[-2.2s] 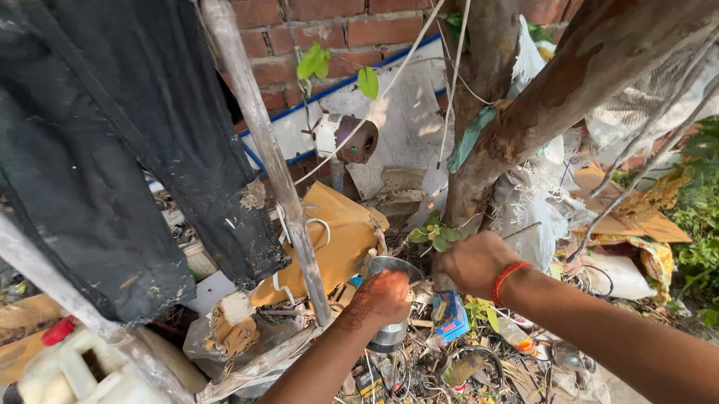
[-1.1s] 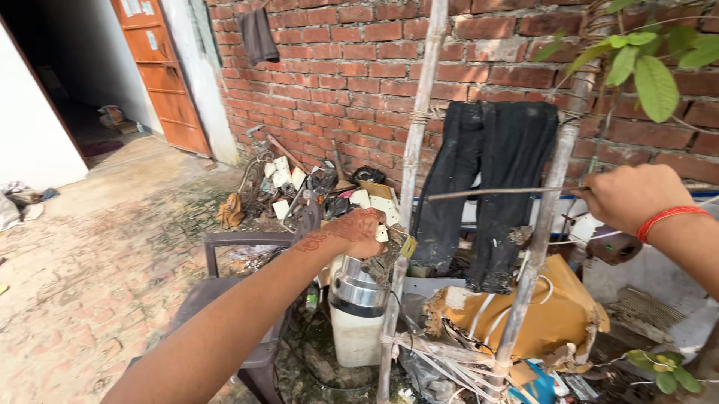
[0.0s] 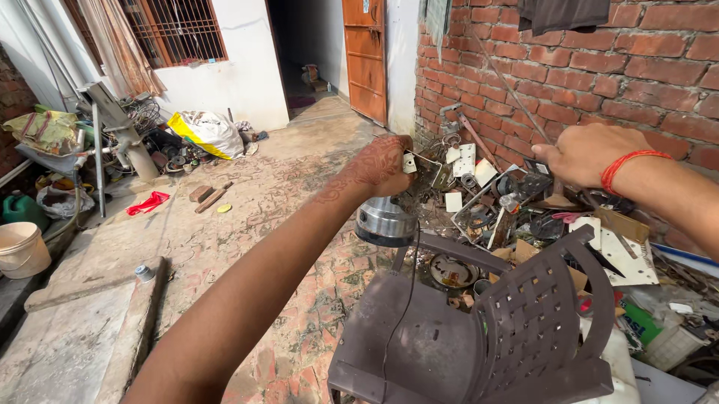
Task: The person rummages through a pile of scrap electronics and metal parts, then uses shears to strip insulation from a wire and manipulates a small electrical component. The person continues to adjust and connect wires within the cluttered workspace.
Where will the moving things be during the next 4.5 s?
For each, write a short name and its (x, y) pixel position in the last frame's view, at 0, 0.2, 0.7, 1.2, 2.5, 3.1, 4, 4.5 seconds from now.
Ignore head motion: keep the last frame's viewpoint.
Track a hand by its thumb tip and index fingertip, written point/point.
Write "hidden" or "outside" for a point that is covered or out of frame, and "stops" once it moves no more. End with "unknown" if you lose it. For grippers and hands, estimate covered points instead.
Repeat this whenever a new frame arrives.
steel mixer jar: (385, 215) (380, 185) (359, 133) (347, 120) (403, 115) (437, 124) (454, 113) (452, 116)
thin metal rod: (536, 126) (507, 121) (439, 98) (423, 96) (453, 103) (508, 121) (510, 109) hidden
flat brass-colored bracket: (427, 163) (409, 131) (384, 93) (366, 94) (423, 102) (458, 116) (473, 107) (470, 111)
left hand: (411, 175)/(409, 151) (399, 147)/(392, 122) (373, 109)/(370, 87) (356, 103)/(358, 82) (417, 106)/(420, 100) (449, 115)/(456, 110) (463, 106)/(474, 101) (464, 111)/(472, 107)
right hand: (537, 151)/(574, 173) (496, 129)/(528, 148) (430, 111)/(450, 135) (416, 102)/(437, 117) (454, 112)/(462, 121) (510, 126)/(517, 133) (506, 113)/(512, 117) (494, 159)/(495, 164)

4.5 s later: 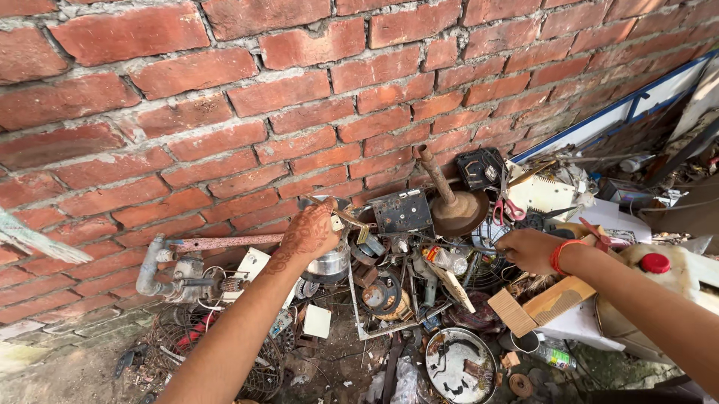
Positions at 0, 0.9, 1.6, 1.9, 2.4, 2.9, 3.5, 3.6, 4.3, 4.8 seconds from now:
steel mixer jar: (326, 260) (347, 272) (362, 309) (365, 325) (357, 335) (352, 319) (349, 310) (348, 309) (350, 307) (344, 300)
thin metal rod: hidden hidden hidden hidden (423, 316) (407, 313) stops
flat brass-colored bracket: (348, 219) (346, 265) (361, 303) (368, 309) (362, 307) (350, 295) (343, 288) (344, 290) (345, 300) (346, 298)
left hand: (340, 231)/(330, 206) (348, 275)/(339, 255) (360, 313)/(355, 296) (365, 312)/(359, 297) (353, 309)/(347, 297) (347, 301)/(339, 295) (342, 295)/(330, 289) (342, 296)/(331, 290) (342, 308)/(336, 294) (342, 307)/(336, 291)
right hand: (510, 253)/(502, 253) (450, 319)/(449, 319) (411, 306)/(406, 301) (412, 304)/(407, 297) (424, 305)/(421, 297) (414, 299)/(410, 294) (404, 292)/(405, 291) (405, 292)/(406, 291) (410, 293)/(412, 293) (402, 292)/(402, 289)

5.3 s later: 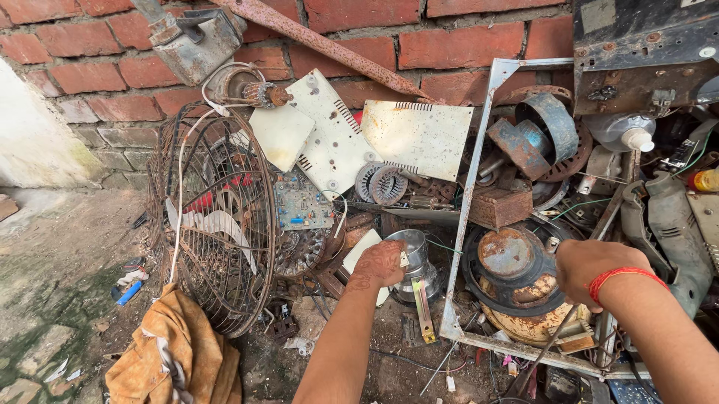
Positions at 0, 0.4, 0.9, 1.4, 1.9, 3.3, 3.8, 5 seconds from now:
steel mixer jar: (412, 264) (410, 259) (410, 259) (410, 259) (402, 254) (408, 246) (407, 245) (430, 249)
thin metal rod: (547, 346) (562, 350) (567, 349) (557, 338) (500, 345) (414, 334) (432, 303) (432, 303)
left hand: (398, 270)/(401, 250) (408, 294)/(404, 277) (419, 304)/(411, 288) (421, 313)/(419, 293) (400, 289)/(413, 269) (426, 275)/(423, 263) (429, 276)/(427, 263) (452, 286)/(450, 268)
right hand: (589, 290)/(589, 291) (595, 293)/(586, 283) (570, 283)/(556, 270) (549, 276)/(530, 259) (518, 279)/(501, 264) (483, 337)/(501, 335) (458, 261)/(460, 255) (447, 256)/(453, 253)

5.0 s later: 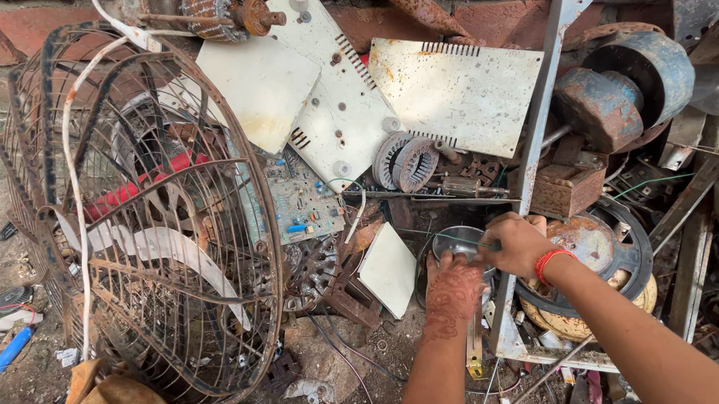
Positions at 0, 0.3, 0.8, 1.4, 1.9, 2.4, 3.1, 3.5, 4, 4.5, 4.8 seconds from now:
steel mixer jar: (458, 248) (464, 234) (474, 257) (476, 229) (471, 231) (477, 234) (480, 242) (476, 249) stops
flat brass-colored bracket: (474, 342) (474, 342) (474, 342) (474, 342) (474, 342) (474, 342) (466, 332) (431, 304) (427, 316) (446, 297) (485, 311)
small round electrical component with wire: hidden hidden (451, 397) (451, 397) (451, 397) (451, 397) (451, 397) (451, 397) (451, 388) (481, 346) (494, 339)
left hand: (487, 291)/(479, 266) (483, 261)/(471, 242) (462, 283)/(442, 253) (461, 279)/(438, 247) (467, 282)/(438, 251) (461, 310)/(459, 293) (442, 325)/(448, 311) (408, 307)/(402, 296) (395, 306)/(389, 302) (437, 298)/(422, 305) (488, 326)/(455, 307)
right hand: (481, 256)/(486, 250) (501, 260)/(486, 246) (497, 279)/(497, 255) (469, 257)/(487, 249) (469, 260)/(476, 250) (471, 276)/(480, 250) (471, 295)/(485, 250) (461, 329)/(462, 278) outside/(451, 372) (492, 369)/(503, 348) (499, 356)/(515, 340)

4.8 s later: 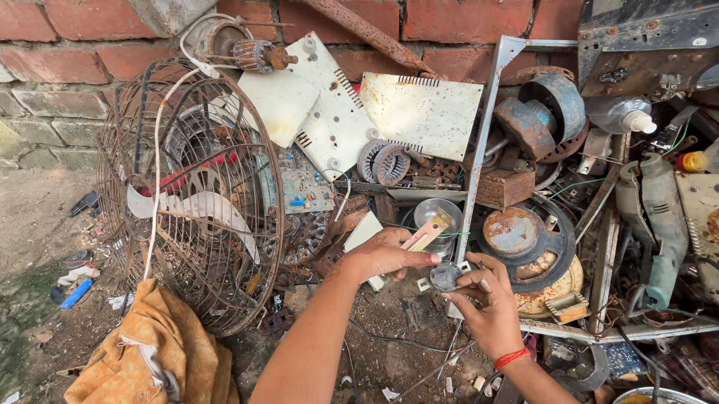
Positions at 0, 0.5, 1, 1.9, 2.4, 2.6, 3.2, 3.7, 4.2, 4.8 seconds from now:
flat brass-colored bracket: (426, 233) (439, 242) (439, 232) (446, 225) (425, 254) (412, 241) (443, 207) (437, 220) stops
small round electrical component with wire: (445, 276) (440, 277) (457, 272) (459, 278) (436, 302) (440, 313) (485, 296) (489, 304) (473, 293) (485, 273)
left hand: (438, 262)/(421, 259) (430, 283)/(429, 251) (441, 279)/(428, 236) (450, 263)/(437, 243) (418, 284)/(410, 276) (403, 269)/(398, 264) (438, 198)/(422, 193) (485, 291)/(475, 275) (482, 308)/(476, 284) (489, 287)/(488, 262)
right hand: (451, 293)/(461, 280) (452, 295)/(469, 266) (464, 291)/(476, 278) (472, 302)/(477, 288) (431, 321)/(439, 296) (432, 329)/(438, 305) (476, 312)/(483, 289) (482, 322)/(510, 279) (477, 321)/(483, 284) (502, 290)/(503, 304)

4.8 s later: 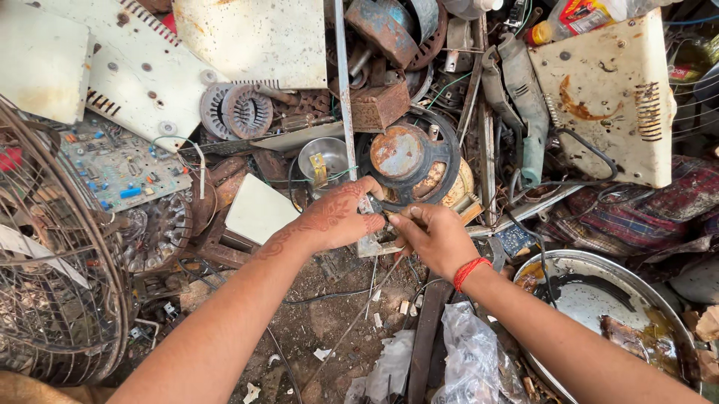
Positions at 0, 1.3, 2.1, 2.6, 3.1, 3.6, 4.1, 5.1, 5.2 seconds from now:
small round electrical component with wire: (375, 210) outside outside (358, 181) (327, 295) (344, 310) (346, 311) stops
pink-handled shears: hidden outside outside (447, 158) (398, 288) (406, 290) (455, 271) (502, 270) (489, 284)
white plastic scrap: (385, 368) (385, 368) (385, 368) (385, 368) (385, 368) (385, 368) (366, 333) (385, 336) (385, 336)
left hand: (381, 224)/(376, 197) (641, 15)/outside (582, 23)/outside (382, 199)/(370, 181) (328, 311)/(330, 281) (345, 330)/(343, 299) (340, 328)/(337, 297) (329, 326)/(330, 306) (327, 327)/(333, 301)
right hand: (396, 222)/(402, 234) outside outside (494, 54)/(474, 64) (438, 267)/(426, 262) (408, 332)/(395, 331) (409, 302)/(419, 295) (427, 298)/(439, 285) (403, 301)/(421, 288)

